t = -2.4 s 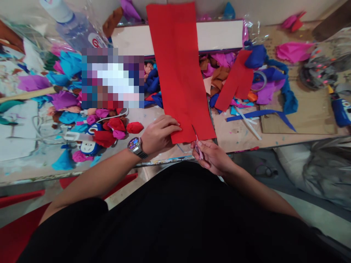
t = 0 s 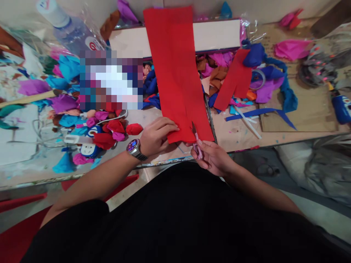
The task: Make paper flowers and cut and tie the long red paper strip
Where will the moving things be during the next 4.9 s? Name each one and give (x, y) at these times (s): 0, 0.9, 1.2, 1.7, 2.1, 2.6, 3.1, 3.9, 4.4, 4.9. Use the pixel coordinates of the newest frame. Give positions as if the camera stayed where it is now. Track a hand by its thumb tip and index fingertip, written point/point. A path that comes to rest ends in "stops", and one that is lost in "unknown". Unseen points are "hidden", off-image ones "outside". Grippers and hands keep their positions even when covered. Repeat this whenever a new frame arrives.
right hand: (197, 139)/(190, 147) (196, 140)/(198, 151) (196, 140)/(197, 151) (195, 141)/(197, 152) (195, 142)/(197, 153) (196, 142)/(198, 153) (195, 143)/(197, 154) (197, 143)/(199, 152) (197, 145)/(195, 153) (198, 144)/(196, 153)

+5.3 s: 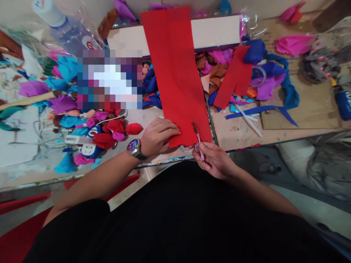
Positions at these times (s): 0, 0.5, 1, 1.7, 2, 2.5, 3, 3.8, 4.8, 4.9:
left hand: (181, 144)/(182, 134) (179, 142)/(181, 134) (180, 146)/(182, 136) (179, 145)/(182, 135) (180, 146)/(182, 135) (181, 147)/(182, 136) (180, 147)/(182, 137) (179, 135)/(184, 129) stops
right hand: (197, 143)/(193, 150) (196, 141)/(197, 151) (197, 140)/(199, 150) stops

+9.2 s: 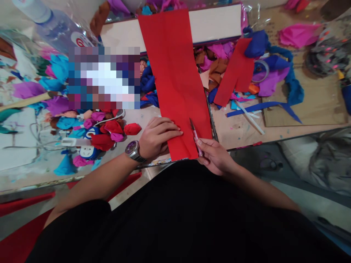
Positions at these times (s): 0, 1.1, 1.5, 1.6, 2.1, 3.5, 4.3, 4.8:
long red paper strip: (177, 82) (176, 83) (177, 83) (177, 83) (177, 83) (178, 88) stops
left hand: (176, 139)/(184, 134) (177, 142)/(185, 135) (177, 142)/(184, 136) (177, 142)/(184, 135) (177, 142)/(185, 136) (179, 146)/(186, 139) stops

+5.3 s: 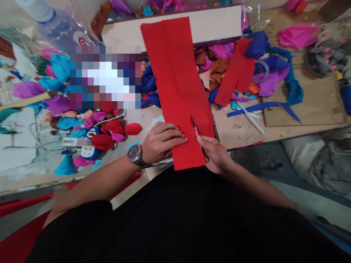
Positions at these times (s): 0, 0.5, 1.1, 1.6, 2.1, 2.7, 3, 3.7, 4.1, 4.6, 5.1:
left hand: (181, 147)/(189, 141) (181, 147)/(189, 140) (181, 148)/(190, 142) (180, 149)/(189, 142) (180, 151)/(189, 144) (182, 145)/(189, 132) (178, 137)/(186, 126) (182, 142)/(191, 130) (182, 143)/(191, 131) stops

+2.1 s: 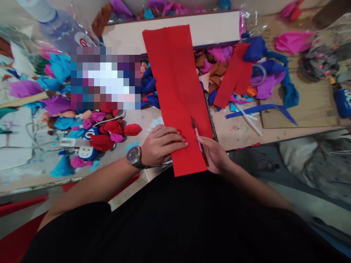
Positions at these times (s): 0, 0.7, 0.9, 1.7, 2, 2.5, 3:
left hand: (179, 152)/(189, 145) (181, 146)/(189, 133) (178, 138)/(186, 128) (182, 143)/(190, 131) (182, 144)/(190, 132) stops

